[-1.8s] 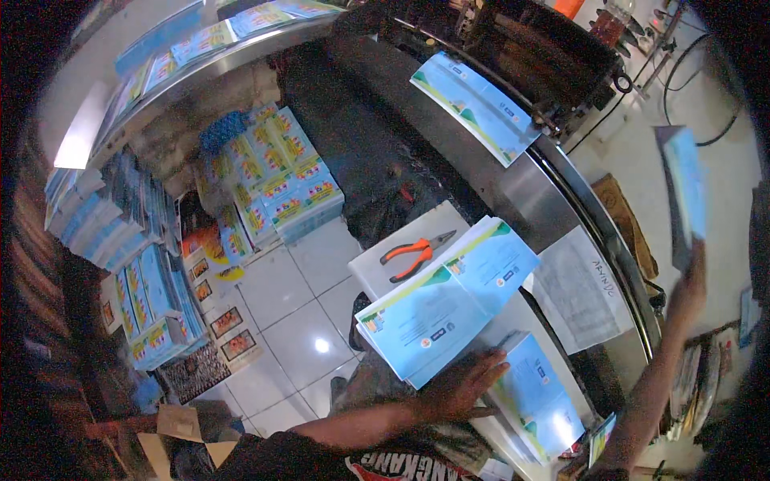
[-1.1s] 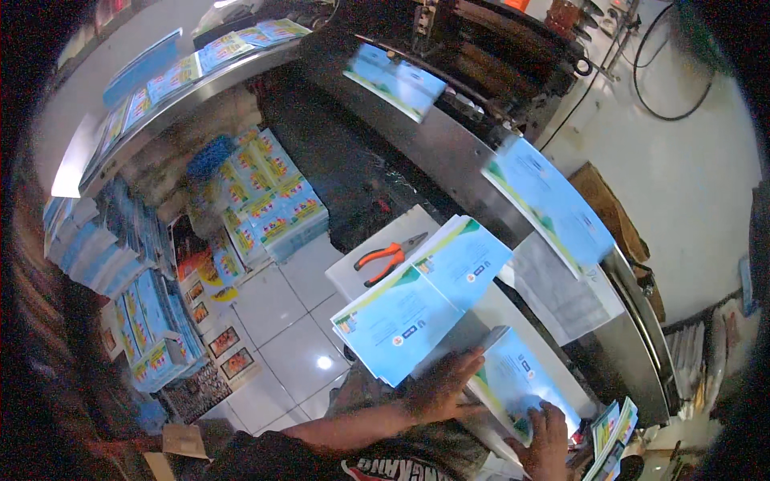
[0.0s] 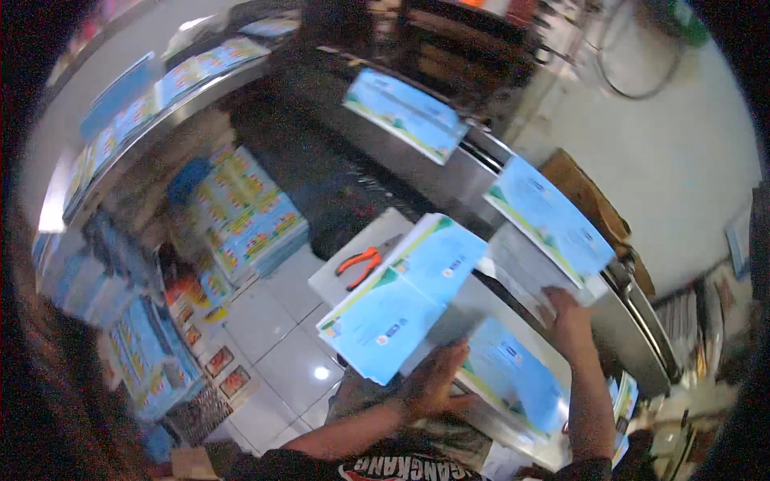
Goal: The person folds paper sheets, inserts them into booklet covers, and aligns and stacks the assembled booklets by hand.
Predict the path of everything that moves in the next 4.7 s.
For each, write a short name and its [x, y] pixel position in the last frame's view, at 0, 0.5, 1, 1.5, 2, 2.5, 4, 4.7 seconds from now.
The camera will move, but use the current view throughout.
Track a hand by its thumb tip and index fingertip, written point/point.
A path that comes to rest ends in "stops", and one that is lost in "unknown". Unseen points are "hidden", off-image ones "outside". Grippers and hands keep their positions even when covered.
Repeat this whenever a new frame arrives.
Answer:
blue booklet: [515, 375] [547, 364] [616, 325] [625, 205] [626, 261] stops
blue booklet: hidden hidden [531, 380] [531, 380] [531, 380] [536, 380] [567, 224] [581, 242]
blue booklet: hidden hidden hidden hidden hidden hidden [507, 383] [534, 362]
left hand: [474, 400]/[468, 354] [459, 376]/[459, 339] [451, 377]/[449, 334] [460, 383]/[448, 336] [461, 382]/[448, 335] [454, 397]/[420, 328] [462, 388]/[455, 341] [454, 374]/[435, 328]
right hand: [541, 319]/[548, 296] [558, 364]/[553, 352] [614, 306]/[607, 286] [622, 186]/[619, 163] [542, 296]/[545, 274] [524, 417]/[522, 389] [551, 253]/[546, 232] [563, 357]/[557, 344]

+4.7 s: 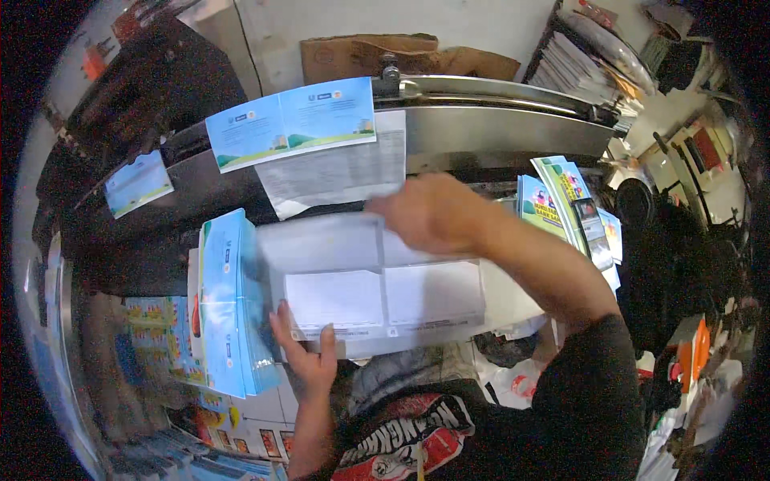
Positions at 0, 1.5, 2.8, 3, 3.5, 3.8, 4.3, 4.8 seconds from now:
blue booklet: [379, 259] [119, 183] [119, 183] [119, 183] hidden hidden hidden hidden
blue booklet: hidden [381, 290] [134, 178] [134, 178] [134, 178] [134, 178] [134, 178] hidden
blue booklet: hidden hidden [369, 291] [376, 286] [347, 212] [254, 40] [139, 180] [139, 180]
blue booklet: hidden hidden hidden hidden [373, 292] [373, 292] [375, 290] [386, 251]
left hand: [328, 330]/[271, 314] [349, 341]/[267, 325] [342, 334]/[281, 313] [339, 350]/[263, 323] [332, 334]/[277, 314] [346, 334]/[288, 310] [336, 341]/[267, 320] [331, 331]/[286, 307]
right hand: [396, 231]/[383, 223] [414, 329]/[389, 306] [380, 296]/[359, 268] [407, 299]/[381, 283] [386, 155]/[365, 138] [268, 70]/[251, 55] [404, 328]/[387, 288] [402, 205]/[390, 194]

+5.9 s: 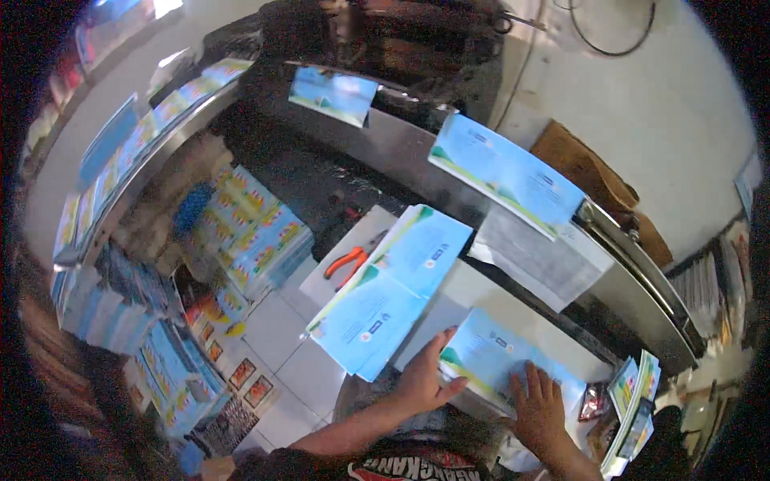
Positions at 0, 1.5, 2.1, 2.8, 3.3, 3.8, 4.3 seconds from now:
blue booklet: [511, 363] [303, 109] [303, 109] [303, 109] [303, 109] hidden hidden
blue booklet: hidden [469, 365] [560, 85] [331, 107] stops
blue booklet: hidden hidden [511, 363] [506, 360] [542, 322] [531, 184] [508, 168]
left hand: [464, 379]/[444, 332] [464, 386]/[445, 333] [465, 375]/[456, 338] [468, 378]/[450, 332] [464, 382]/[449, 335] [469, 382]/[458, 340] [464, 376]/[448, 332]
right hand: [509, 414]/[523, 374] [520, 417]/[534, 382] [651, 181]/[652, 148] [517, 414]/[533, 372] [628, 332]/[632, 311] [568, 227]/[552, 202] [535, 241]/[552, 178]

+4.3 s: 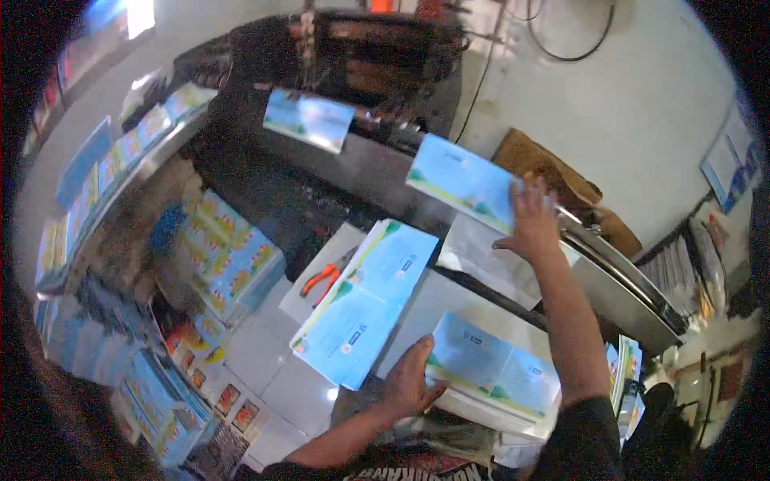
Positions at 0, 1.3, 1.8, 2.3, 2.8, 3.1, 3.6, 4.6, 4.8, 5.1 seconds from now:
blue booklet: [472, 184] [305, 119] [305, 119] [305, 119] [305, 119] [305, 119] hidden hidden hidden hidden
blue booklet: [493, 367] [546, 108] [488, 191] [339, 137] [339, 137] [339, 137] [339, 137] [339, 137] [339, 137] hidden
blue booklet: hidden [493, 365] [493, 365] [493, 365] [479, 363] [486, 350] [503, 142] [338, 137] stops
blue booklet: hidden hidden hidden hidden hidden hidden [492, 364] [504, 352] [574, 231] [492, 161]
right hand: [501, 249]/[514, 189] [556, 141]/[557, 117] [488, 185]/[505, 164] [500, 320]/[519, 272] [504, 416]/[513, 382] [567, 354]/[570, 338] [559, 200]/[545, 176] [578, 352]/[581, 340] [629, 271]/[631, 260] [547, 213]/[539, 184]

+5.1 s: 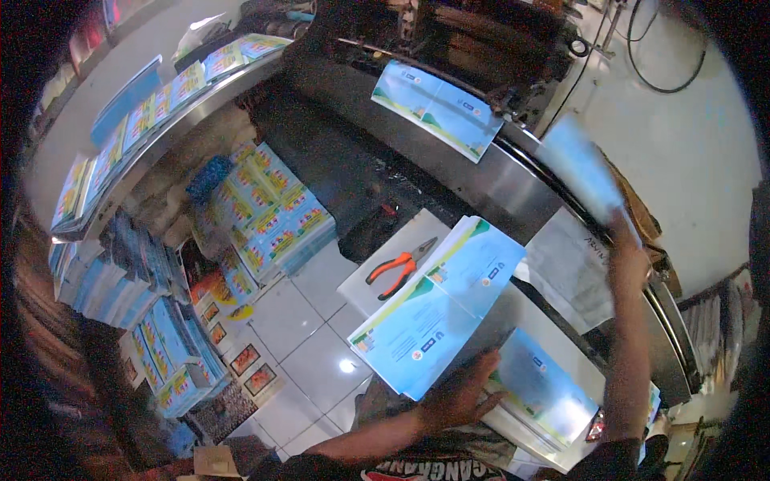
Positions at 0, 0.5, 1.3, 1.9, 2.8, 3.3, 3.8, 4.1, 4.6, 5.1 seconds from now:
blue booklet: [590, 174] [562, 199] [562, 199] [562, 199] hidden hidden hidden hidden hidden hidden
blue booklet: [544, 387] [540, 383] [616, 140] [570, 209] [570, 209] [570, 209] [570, 209] hidden hidden hidden
blue booklet: hidden hidden [538, 385] [528, 387] [628, 146] [451, 108] [451, 108] [451, 108] [443, 112] [457, 121]
blue booklet: hidden hidden hidden hidden [532, 385] [525, 386] [542, 393] [638, 321] [633, 362] [622, 379]
left hand: [498, 393]/[494, 357] [496, 392]/[488, 349] [493, 395]/[484, 350] [500, 393]/[494, 350] [495, 389]/[494, 354] [496, 391]/[492, 352] [495, 400]/[488, 354] [496, 433]/[503, 385] [435, 114]/[428, 122] [453, 126]/[444, 126]
right hand: [627, 241]/[626, 210] [530, 439]/[557, 398] [644, 217]/[641, 188] [530, 433]/[561, 389] [670, 232]/[674, 203] [556, 390]/[563, 368] [595, 414]/[596, 406] [668, 363]/[676, 346] [624, 408]/[627, 396] [609, 423]/[610, 416]

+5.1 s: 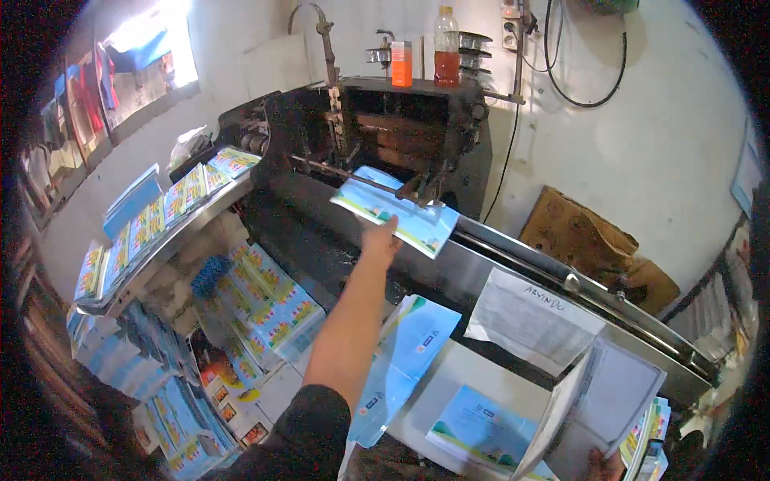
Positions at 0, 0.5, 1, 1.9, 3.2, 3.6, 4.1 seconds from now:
blue booklet: [395, 210] [432, 243] [423, 191] [515, 286] [551, 409] [656, 225] [520, 269]
blue booklet: [596, 409] [625, 375] [612, 200] [374, 205] stops
left hand: [390, 217]/[386, 217] [419, 251]/[415, 250] [331, 128]/[352, 136] [564, 380]/[542, 342] [449, 435]/[446, 407] [449, 438]/[444, 411] [445, 433]/[441, 411]
right hand: [591, 453]/[595, 445] [632, 413]/[637, 402] [629, 231]/[628, 200] outside/[667, 358] [605, 414]/[604, 400] [678, 266]/[681, 236] [521, 357]/[524, 333]

